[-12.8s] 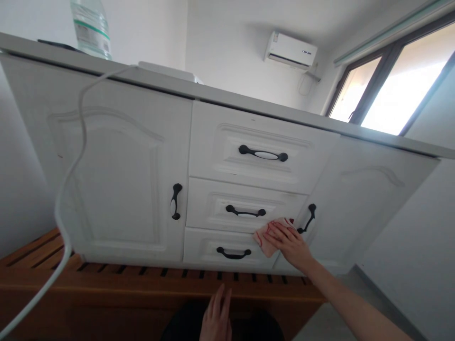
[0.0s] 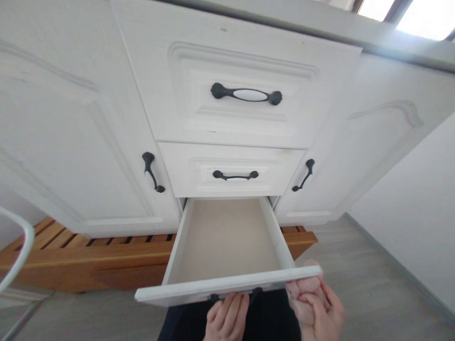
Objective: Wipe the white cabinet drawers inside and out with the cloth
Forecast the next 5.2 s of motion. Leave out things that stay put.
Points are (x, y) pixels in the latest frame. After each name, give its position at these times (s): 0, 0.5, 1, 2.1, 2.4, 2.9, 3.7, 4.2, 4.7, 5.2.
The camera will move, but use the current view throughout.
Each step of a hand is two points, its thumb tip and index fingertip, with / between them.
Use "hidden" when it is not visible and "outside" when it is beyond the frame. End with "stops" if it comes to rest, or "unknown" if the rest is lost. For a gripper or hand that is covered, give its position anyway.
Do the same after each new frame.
pink cloth: (304, 296) (268, 299) (265, 295) (183, 211) (241, 215) (232, 214) (203, 223) (192, 230) (214, 234) (271, 229)
white drawer with black handle: (231, 289) (230, 238) (230, 214) stops
left hand: (241, 313)/(247, 298) (238, 255)/(241, 240) (231, 229)/(238, 213) (225, 308)/(230, 290) (226, 308)/(231, 293) (228, 313)/(232, 296) (227, 299)/(230, 298) (227, 307)/(232, 300) (226, 314)/(231, 303) (228, 306)/(231, 303)
right hand: (300, 310)/(298, 301) (271, 308)/(269, 296) (267, 298)/(265, 289) (178, 216)/(173, 212) (243, 213)/(235, 211) (238, 215)/(228, 209) (197, 232)/(196, 230) (187, 235)/(188, 234) (213, 237)/(209, 236) (273, 229)/(263, 227)

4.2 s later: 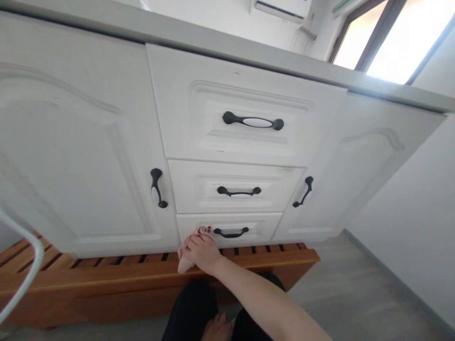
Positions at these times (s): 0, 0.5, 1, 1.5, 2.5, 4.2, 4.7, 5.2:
pink cloth: (192, 247) (215, 252) (273, 246) (263, 240) (254, 325) hidden hidden outside
white drawer with black handle: (238, 189) (238, 189) (238, 189) (238, 189) (238, 189) (239, 191) (240, 196) (247, 220)
left hand: (227, 340)/(232, 330) outside/(231, 334) (228, 338)/(231, 334) outside/(229, 339) (252, 325)/(252, 309) (245, 206)/(252, 192) (249, 209)/(254, 200) (256, 242)/(262, 225)
right hand: (186, 253)/(188, 252) (213, 255)/(209, 254) (275, 246)/(265, 244) (260, 241)/(253, 237) (264, 310)/(250, 303) unknown

